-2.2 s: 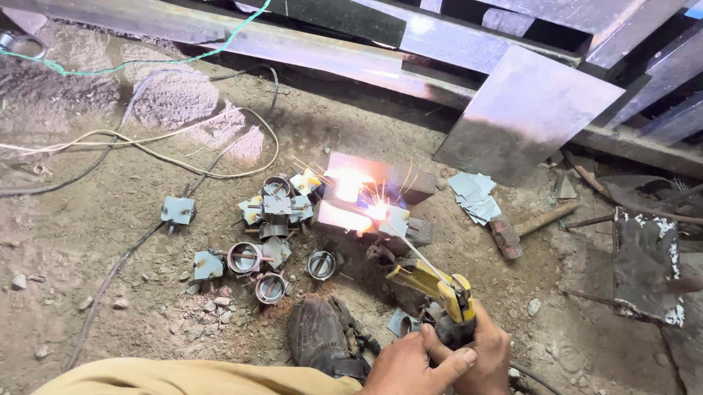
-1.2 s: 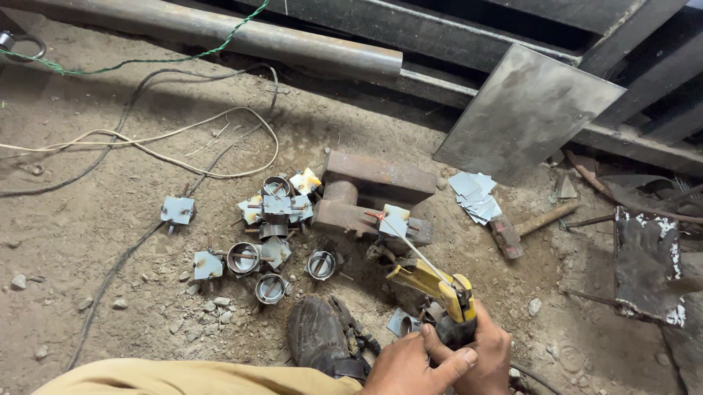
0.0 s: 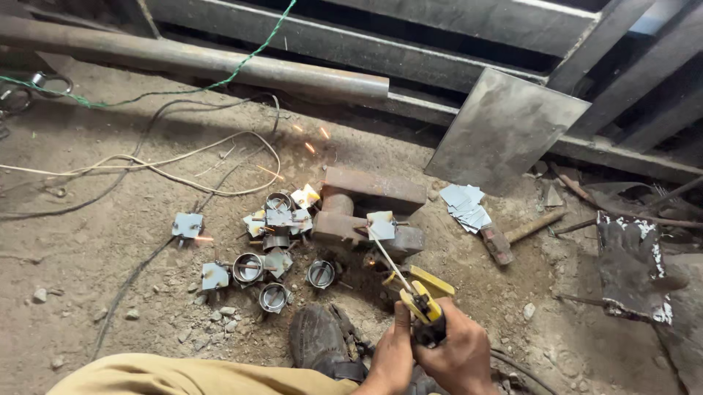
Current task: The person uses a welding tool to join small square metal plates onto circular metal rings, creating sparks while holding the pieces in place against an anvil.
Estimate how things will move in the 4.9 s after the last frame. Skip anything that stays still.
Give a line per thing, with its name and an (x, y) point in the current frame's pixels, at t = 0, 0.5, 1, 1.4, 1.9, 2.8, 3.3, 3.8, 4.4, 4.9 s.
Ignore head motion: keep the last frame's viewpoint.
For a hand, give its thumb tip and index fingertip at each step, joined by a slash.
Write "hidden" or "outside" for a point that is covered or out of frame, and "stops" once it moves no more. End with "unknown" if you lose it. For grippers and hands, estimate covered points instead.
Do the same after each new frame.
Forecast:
yellow welding electrode holder: (426, 315) (484, 303) (544, 328) (545, 324) (546, 323) (539, 330) (533, 326) (532, 328) (509, 340) (494, 352)
metal pliers: hidden hidden hidden hidden (387, 354) (350, 315) (362, 311) (374, 308) (363, 296) (366, 296)
metal ring with welded square plate: (381, 226) (400, 219) (461, 241) (464, 230) (460, 227) (444, 230) (437, 228) (421, 226) (397, 243) (403, 250)
left hand: (399, 305)/(418, 311) (415, 319)/(420, 337) (379, 361)/(374, 355) (384, 359)/(380, 359) (383, 326)/(384, 317) (387, 325)/(370, 328) (389, 317)/(374, 327) (384, 330)/(380, 320) (378, 331)/(376, 312) (384, 325)/(381, 316)
right hand: (415, 329)/(426, 304) (449, 317)/(466, 316) (502, 342)/(525, 341) (503, 337)/(522, 337) (504, 334)/(524, 337) (500, 342)/(519, 345) (493, 338)/(513, 341) (490, 348)/(509, 346) (477, 366)/(489, 338) (465, 374)/(479, 337)

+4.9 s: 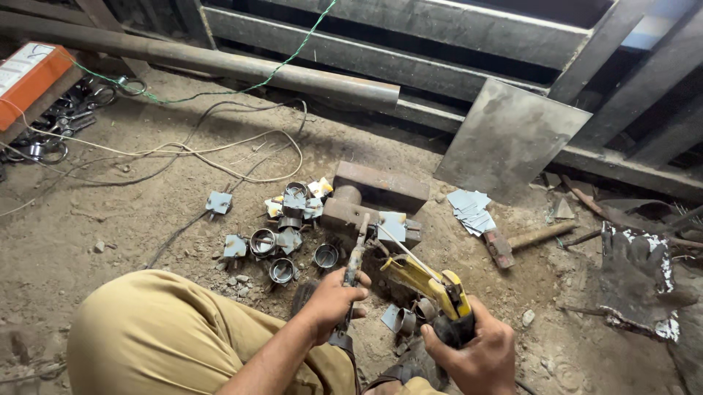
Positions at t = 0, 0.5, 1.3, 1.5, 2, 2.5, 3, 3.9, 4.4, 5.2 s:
yellow welding electrode holder: (455, 312) (443, 311) (460, 306) (466, 298) (434, 293) (433, 289) (432, 292) (429, 289) (454, 284) (431, 290)
metal pliers: (354, 264) (354, 262) (353, 256) (366, 244) (371, 246) stops
left hand: (367, 291)/(366, 283) (364, 292)/(366, 287) (359, 288)/(367, 285) (370, 274)/(376, 270) (380, 273)/(383, 268) (376, 265)/(374, 268) stops
right hand: (426, 327)/(444, 300) (417, 327)/(435, 305) (428, 315)/(448, 311) (432, 308)/(452, 303) (407, 298)/(431, 294) (407, 296)/(429, 282) (405, 298)/(425, 281) (406, 300)/(425, 284) (423, 295)/(443, 296) (407, 301)/(423, 288)

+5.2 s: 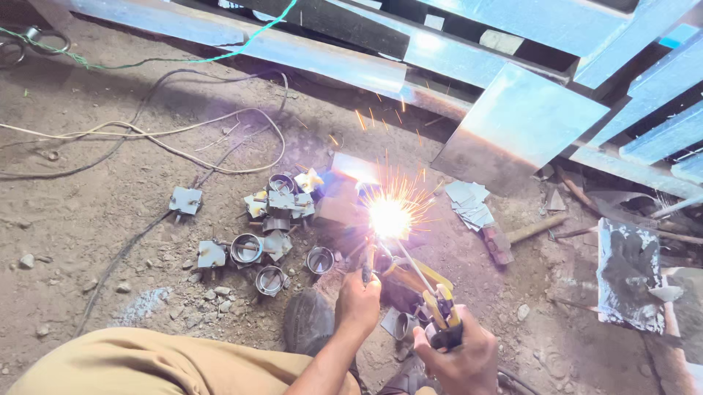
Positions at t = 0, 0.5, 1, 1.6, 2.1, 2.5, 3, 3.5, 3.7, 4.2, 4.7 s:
yellow welding electrode holder: (444, 319) (452, 324) (445, 326) (463, 325) (468, 309) (477, 311) (472, 309) (470, 309) (483, 314) (468, 310) (466, 310)
left hand: (374, 278)/(371, 279) (372, 279)/(368, 281) (374, 284)/(373, 284) (369, 286)/(368, 287) (370, 286)/(368, 287) (366, 294)/(367, 293) stops
right hand: (417, 332)/(434, 316) (421, 332)/(442, 309) (418, 336)/(437, 318) (429, 334)/(456, 314) (434, 318)/(453, 317) (440, 319)/(459, 311) (437, 319)/(455, 315) (436, 323)/(457, 319) (444, 319)/(466, 317) (434, 318)/(452, 308) (434, 322)/(452, 314)

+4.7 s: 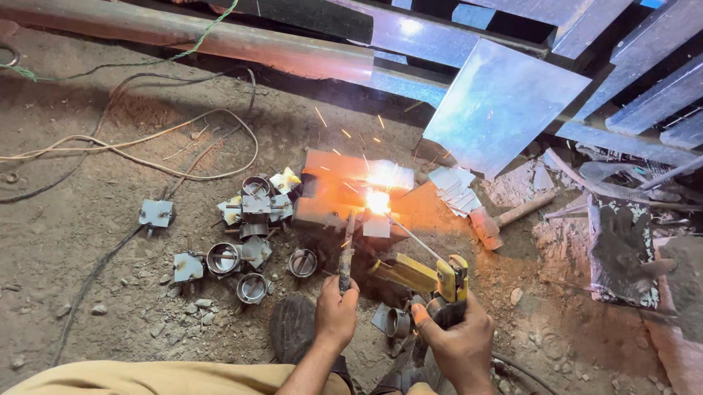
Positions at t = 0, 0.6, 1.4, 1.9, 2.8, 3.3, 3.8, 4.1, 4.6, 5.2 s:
yellow welding electrode holder: (450, 293) (456, 319) (445, 322) (445, 321) (463, 319) (487, 308) (453, 310) (453, 304) (457, 313) (457, 313)
metal pliers: (346, 258) (343, 254) (348, 252) (349, 253) (349, 252) (351, 243) (343, 232) (319, 228) (244, 239) (260, 221)
metal ring with welded square plate: (377, 224) (373, 219) (376, 218) (377, 219) (378, 220) (382, 205) (378, 181) (344, 174) (241, 193) (272, 187)
left hand: (352, 288)/(353, 286) (352, 277)/(349, 278) (356, 274)/(351, 273) (356, 277)/(355, 276) (354, 275)/(353, 281) (359, 266)/(360, 275) (352, 261)/(354, 255) (332, 250)/(334, 252) (267, 238)/(273, 237) (287, 235)/(283, 230)
right hand: (418, 309)/(437, 299) (423, 331)/(444, 307) (418, 336)/(437, 327) (419, 334)/(437, 330) (433, 330)/(454, 321) (494, 287)/(489, 294) (471, 284)/(466, 292) (475, 278)/(470, 279) (484, 260)/(490, 247) (553, 275)/(542, 251)

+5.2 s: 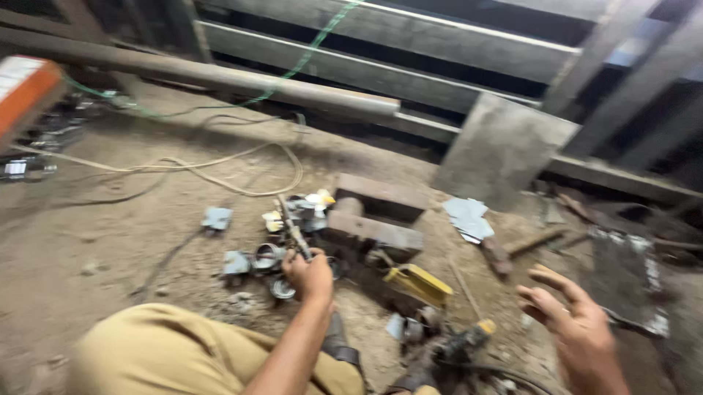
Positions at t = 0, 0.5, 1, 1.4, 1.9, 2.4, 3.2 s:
metal pliers: (297, 236) (358, 317) (384, 341) (377, 344) stops
metal ring with cross pin: (412, 330) (412, 330) (412, 330) (412, 330) (407, 332) (401, 323) (407, 280)
left hand: (317, 252)/(313, 248) (371, 331)/(374, 329) (384, 323)/(367, 298) (398, 297)/(402, 277) (386, 294)/(386, 278) (389, 308)/(386, 285) (393, 267)/(407, 260)
right hand: (542, 291)/(535, 272) (593, 293)/(596, 275) (607, 292)/(612, 274) (523, 300)/(527, 284) (405, 358)/(405, 330) (405, 337)/(407, 319) (431, 297)/(452, 258)

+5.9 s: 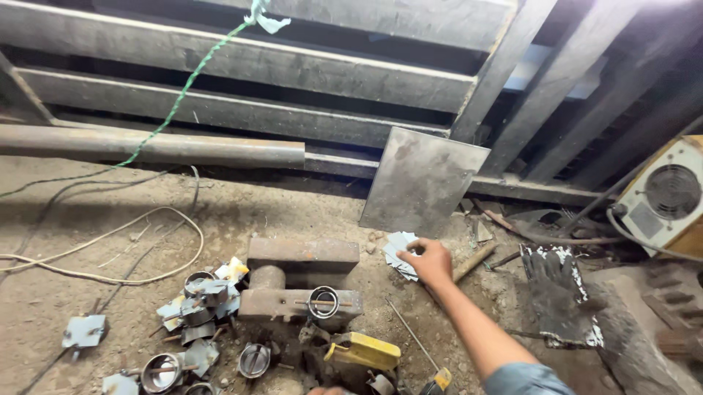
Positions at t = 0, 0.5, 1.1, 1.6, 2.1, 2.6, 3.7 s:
small square metal plate: (406, 252) (340, 363) (343, 369) (348, 365) (351, 356) (325, 297) (325, 295)
small square metal plate: hidden hidden (305, 364) (309, 365) (323, 373) (323, 376) (322, 388)
right hand: (400, 253)/(409, 249) (355, 373)/(348, 358) outside/(368, 345) outside/(361, 342) (343, 382)/(355, 333) (326, 317)/(322, 286) (332, 315)/(326, 270)

